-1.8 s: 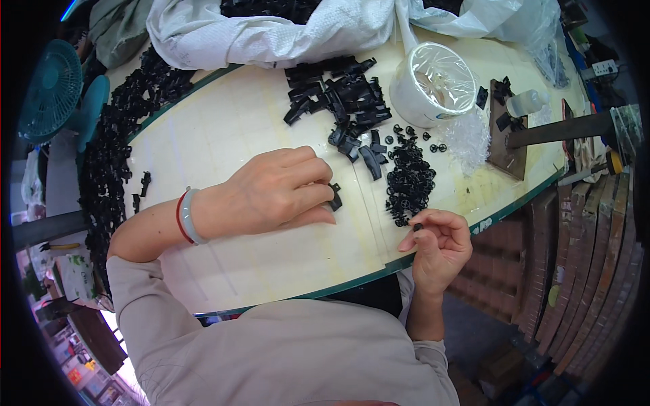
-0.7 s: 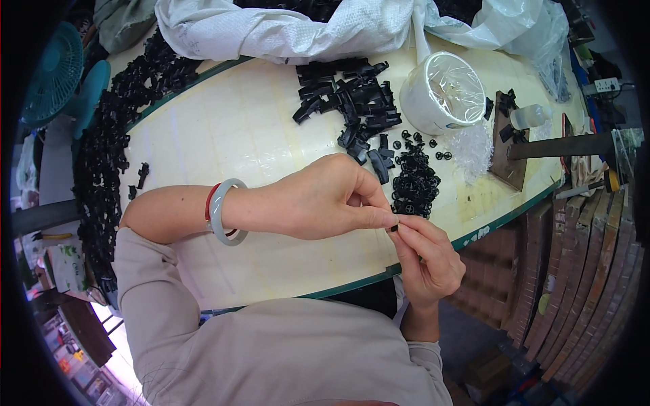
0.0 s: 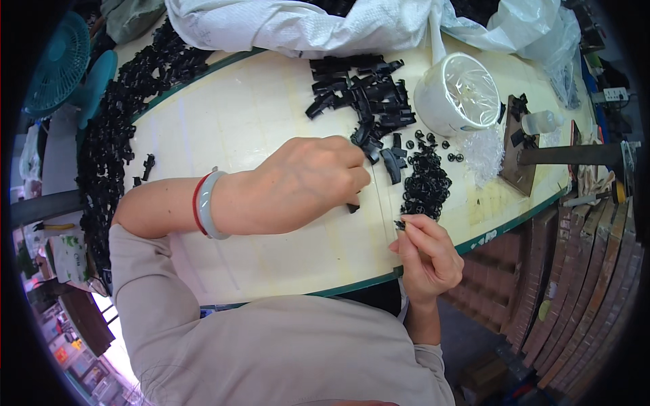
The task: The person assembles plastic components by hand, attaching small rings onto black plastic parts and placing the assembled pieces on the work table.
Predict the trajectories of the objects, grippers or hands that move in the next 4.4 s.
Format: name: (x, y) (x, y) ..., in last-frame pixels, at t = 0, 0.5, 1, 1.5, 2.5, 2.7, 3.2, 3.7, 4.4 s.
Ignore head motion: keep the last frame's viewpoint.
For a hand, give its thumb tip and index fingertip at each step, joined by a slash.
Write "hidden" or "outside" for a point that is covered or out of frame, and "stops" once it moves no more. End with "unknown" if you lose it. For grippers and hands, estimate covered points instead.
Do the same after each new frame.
black plastic clip part: (351, 205) (371, 206) (369, 204) (371, 212) (375, 180) (377, 182) (377, 181) (335, 171) (213, 113)
small black ring: (400, 225) (402, 220) (476, 168) (481, 103) (398, 171) (392, 171) (385, 169) (342, 156) hidden
left hand: (344, 200)/(352, 186) (364, 209)/(375, 200) (366, 200)/(385, 199) (364, 206)/(386, 203) (367, 174)/(388, 169) (367, 176)/(388, 169) (366, 177)/(388, 171) (323, 168)/(336, 160) (203, 117)/(210, 99)
right hand: (399, 233)/(407, 225) (396, 228)/(408, 221) (470, 179)/(483, 165) (493, 116)/(490, 103) (407, 182)/(411, 167) (400, 180)/(402, 166) (394, 181)/(395, 168) (453, 183)/(474, 158) (422, 172)/(425, 163)

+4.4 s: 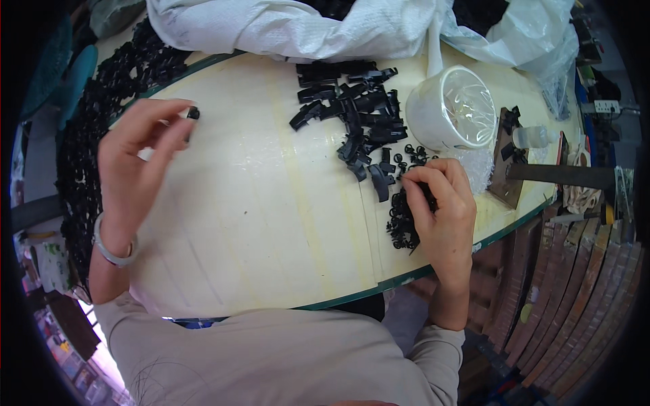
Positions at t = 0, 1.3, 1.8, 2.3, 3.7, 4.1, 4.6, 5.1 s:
black plastic clip part: hidden hidden (376, 182) (380, 182) (393, 194) (391, 200) (389, 202) (392, 197)
small black ring: hidden (402, 208) (384, 225) (454, 193) (426, 196) (406, 191) (400, 189) (397, 183)
left hand: (180, 125)/(188, 105) (382, 232)/(398, 211) (378, 223)/(376, 227) (363, 192)/(389, 173) (380, 197)/(398, 176) (384, 191)/(405, 177) (379, 191)/(398, 179) (377, 188)/(393, 168)
right hand: (410, 186)/(414, 177) (396, 220)/(408, 205) (382, 232)/(393, 221) (450, 201)/(465, 192) (422, 206)/(436, 191) (407, 200)/(418, 187) (401, 200)/(412, 185) (401, 196)/(410, 179)

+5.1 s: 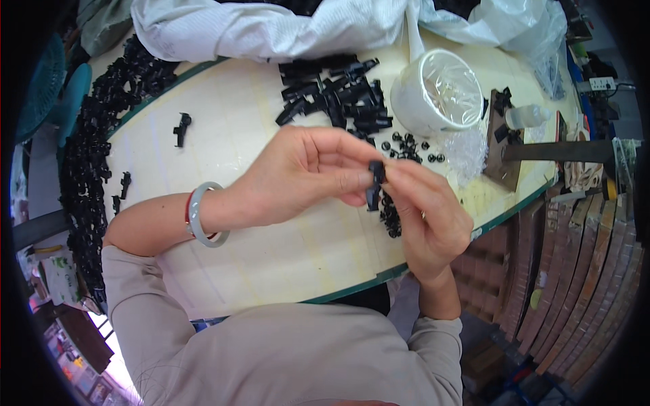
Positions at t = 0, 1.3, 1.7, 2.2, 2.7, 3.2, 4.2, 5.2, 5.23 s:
black plastic clip part: (375, 185) (200, 143) stops
black plastic clip part: hidden (333, 165) (333, 165) (330, 172) (336, 188) (349, 188) (347, 192) (221, 137) (219, 141)
small black ring: hidden (373, 265) (354, 240) (467, 105) (456, 103) (394, 183) (358, 181) hidden hidden
left hand: (364, 178)/(379, 158) (357, 277)/(359, 261) (349, 237)/(346, 246) (315, 191)/(314, 178) (324, 196)/(336, 176) (340, 186)/(360, 179) (340, 190)/(353, 186) (215, 142)/(211, 121) (232, 145)/(229, 124)
right hand: (389, 186)/(395, 167) (375, 266)/(374, 262) (358, 249)/(358, 236) (471, 119)/(478, 106) (467, 113)/(467, 101) (399, 194)/(402, 177) (365, 192)/(366, 174) (458, 177)/(461, 174) (457, 179)/(460, 174)

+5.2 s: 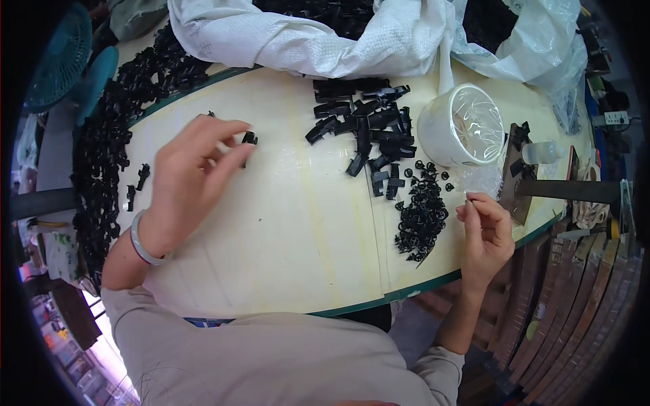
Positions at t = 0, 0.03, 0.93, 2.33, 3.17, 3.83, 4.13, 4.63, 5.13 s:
black plastic clip part: hidden hidden (362, 180) (358, 213) (377, 219) (380, 217) (378, 215) (377, 213) (260, 166)
small black ring: (468, 201) (468, 200) (465, 204) (484, 137) (410, 214) (393, 205) (390, 206) (389, 203) (271, 159)
left hand: (240, 149)/(239, 128) (257, 155)/(257, 134) (340, 189)/(347, 175) (356, 219)/(369, 208) (369, 211)/(383, 214) (371, 210)/(383, 207) (370, 211)/(380, 207) (367, 207)/(377, 203) (252, 162)/(258, 156)
right hand: (471, 207)/(474, 204) (470, 209)/(473, 204) (461, 215)/(470, 201) (490, 146)/(494, 128) (409, 226)/(422, 210) (396, 217)/(401, 201) (395, 216)/(398, 205) (395, 216)/(402, 199) (426, 227)/(430, 213)

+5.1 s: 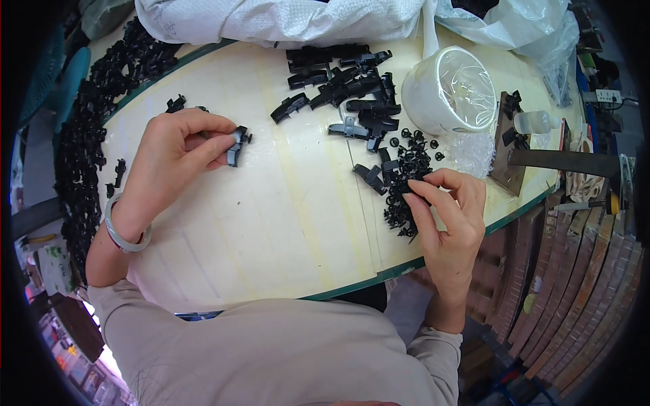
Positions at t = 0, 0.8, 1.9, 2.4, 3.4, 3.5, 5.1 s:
black plastic clip part: (237, 145) (223, 142) stops
black plastic clip part: (370, 178) hidden (376, 181) (372, 197) (365, 192) (364, 192) (199, 123)
small black ring: hidden (434, 202) (471, 174) (468, 95) (383, 181) (383, 181) hidden
left hand: (228, 142)/(234, 135) (388, 219)/(398, 193) (374, 185)/(373, 168) (356, 198)/(362, 188) (357, 192)/(370, 188) (358, 192)/(370, 188) (253, 203)/(251, 183)
right hand: (418, 199)/(422, 184) (433, 205)/(430, 197) (463, 186)/(476, 171) (479, 110)/(477, 95) (388, 194)/(395, 178) (387, 194)/(393, 178) (440, 207)/(451, 198)

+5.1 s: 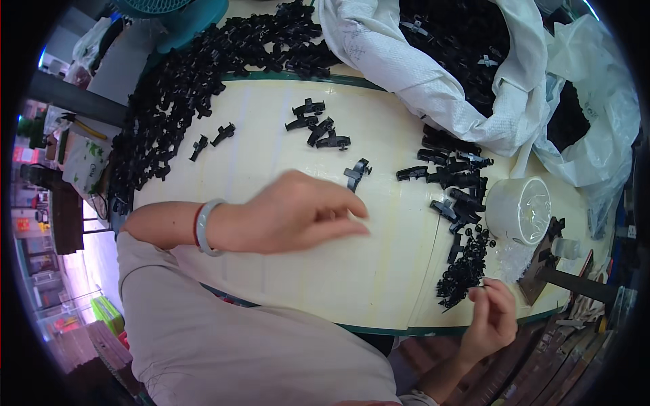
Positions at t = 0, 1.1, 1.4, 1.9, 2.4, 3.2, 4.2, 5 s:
black plastic clip part: (412, 174) (412, 174) (411, 180) (430, 248) (430, 259) (430, 262) (333, 164) (344, 163)
small black ring: (481, 285) (515, 261) (530, 221) (525, 241) (445, 258) (441, 256) (346, 161) hidden
left hand: (353, 231)/(358, 214) (413, 199)/(421, 176) (409, 178)/(417, 168) (432, 239)/(437, 242) (430, 254)/(444, 250) (427, 254)/(441, 251) (326, 154)/(334, 142) (438, 265)/(451, 253)
right hand: (476, 293)/(488, 288) (497, 276)/(509, 271) (532, 233)/(538, 226) (524, 251)/(532, 241) (444, 267)/(458, 258) (441, 266)/(451, 257) (467, 260)/(473, 256) (474, 265)/(480, 258)

